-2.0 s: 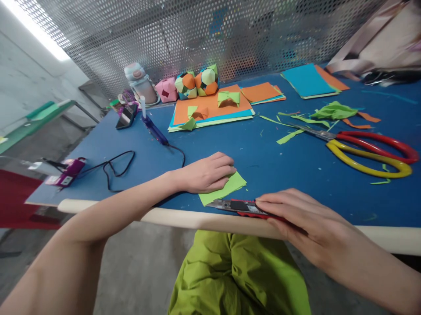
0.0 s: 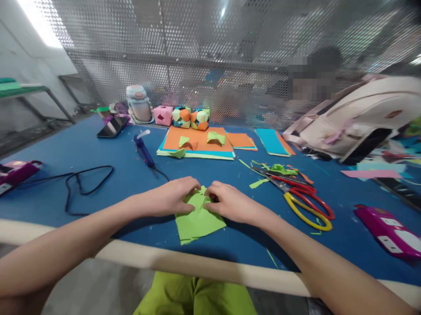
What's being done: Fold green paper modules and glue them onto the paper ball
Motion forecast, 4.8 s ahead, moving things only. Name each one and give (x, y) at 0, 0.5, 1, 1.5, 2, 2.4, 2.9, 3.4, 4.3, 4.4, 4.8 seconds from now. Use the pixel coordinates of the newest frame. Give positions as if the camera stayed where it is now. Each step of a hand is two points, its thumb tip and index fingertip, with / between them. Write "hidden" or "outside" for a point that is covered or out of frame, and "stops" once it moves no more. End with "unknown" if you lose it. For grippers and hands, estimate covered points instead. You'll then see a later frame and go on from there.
torn green paper sheet: (200, 214) (205, 185) (206, 179) (207, 179) (202, 177) (212, 192) (286, 179) (284, 171) (299, 167) (295, 168) (274, 175)
left hand: (190, 205)/(198, 198) (196, 176)/(195, 174) (199, 182)/(199, 184) (201, 182)/(201, 183) (188, 173)/(184, 174) (188, 185)/(196, 188) (191, 182)/(197, 185) (193, 184)/(198, 189) (195, 186)/(198, 192) (195, 186)/(199, 192) (216, 181)/(217, 171)
right hand: (208, 203)/(212, 207) (218, 179)/(220, 170) (220, 175)/(224, 181) (228, 174)/(229, 177) (230, 177)/(222, 171) (223, 179)/(221, 171) (286, 168)/(284, 165) (295, 169)/(294, 168) (311, 166)/(306, 154) unknown

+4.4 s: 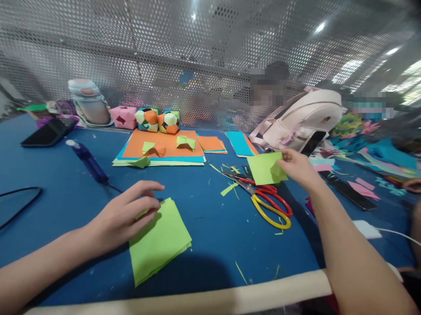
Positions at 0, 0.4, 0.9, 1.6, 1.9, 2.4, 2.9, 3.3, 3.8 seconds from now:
torn green paper sheet: (260, 170) (239, 182) (206, 200) (218, 213) (210, 212) (210, 212) (214, 217) (217, 218) (223, 215)
crumpled green paper scraps: hidden hidden (267, 174) (219, 188) (215, 185) (219, 188) (214, 199) (218, 202) (224, 205)
left hand: (152, 206)/(159, 212) (177, 197)/(180, 184) (200, 189)/(208, 178) (221, 187)/(211, 193) (212, 184)/(206, 191) (218, 199)/(218, 197) (214, 189)/(221, 186) (213, 194)/(217, 171) (221, 212)/(227, 208)

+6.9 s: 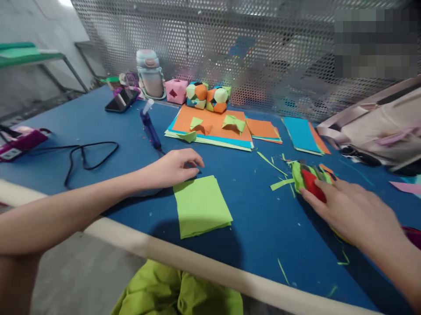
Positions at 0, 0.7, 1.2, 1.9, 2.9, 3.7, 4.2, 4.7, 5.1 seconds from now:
red utility knife: (311, 183) (316, 191) stops
red and yellow scissors: (339, 219) (353, 219) stops
stack of green paper squares: (201, 207) (204, 216) (203, 216) (201, 214) (200, 221) (189, 141) (207, 177) (200, 179) (198, 172)
creased green paper square: (201, 205) (204, 212) (203, 212) (255, 165) (218, 181) (254, 147) (210, 169) (239, 147) (221, 196)
left hand: (199, 171)/(202, 171) (195, 193)/(215, 180) (198, 196)/(201, 179) (199, 206)/(196, 193) (213, 176)/(219, 168) (182, 141)/(186, 128) (197, 153)/(211, 153) (195, 158)/(205, 157) (199, 155)/(210, 156)
right hand: (306, 189)/(318, 189) (216, 196)/(213, 174) (220, 191)/(223, 196) (258, 162)/(262, 158) (236, 168)/(240, 169) (269, 164)/(260, 166) (241, 183)/(220, 171) (249, 160)/(239, 162) (231, 176)/(238, 185)

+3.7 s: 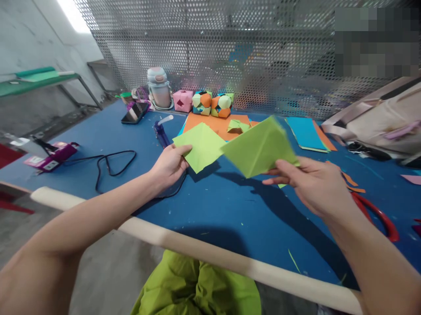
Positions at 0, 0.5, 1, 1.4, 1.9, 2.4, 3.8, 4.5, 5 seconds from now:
stack of green paper squares: (201, 146) (219, 177) (211, 179) (210, 173) (218, 192) (219, 190) (232, 174) (232, 169) (240, 166)
creased green paper square: (260, 148) (221, 170) (247, 149) (233, 193) (228, 185) (226, 181) (232, 172) (233, 168) (240, 165)
left hand: (194, 147)/(197, 135) (208, 156)/(221, 155) (206, 161)/(215, 160) (210, 158)/(220, 158) (229, 181)/(227, 168) (225, 176)/(225, 167) (221, 182)/(225, 169) (220, 173)/(223, 171) (216, 170)/(215, 165)
right hand: (274, 163)/(266, 165) (250, 181)/(230, 171) (256, 160)/(246, 162) (241, 175)/(247, 183) (245, 166)/(247, 175) (249, 164)/(242, 177) (234, 182)/(230, 177) (236, 178)/(233, 171) (251, 169)/(252, 159)

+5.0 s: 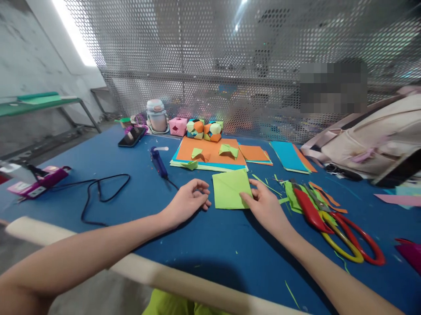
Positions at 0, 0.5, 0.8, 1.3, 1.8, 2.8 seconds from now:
creased green paper square: (232, 189) (243, 181) (250, 176) (235, 183) (219, 210) (216, 209)
left hand: (209, 194)/(208, 189) (208, 199)/(212, 197) (209, 202)/(213, 199) (221, 186)/(223, 182) (215, 196)/(223, 194) (203, 192)/(211, 190)

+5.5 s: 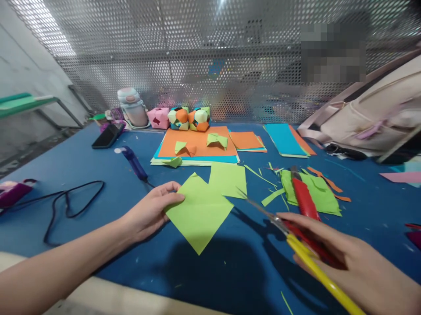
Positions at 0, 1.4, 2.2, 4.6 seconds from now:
red and yellow scissors: hidden (283, 243) (285, 246) (350, 197)
left hand: (189, 196)/(182, 195) (186, 197)/(180, 195) (186, 199)/(180, 196) (190, 202)/(191, 196)

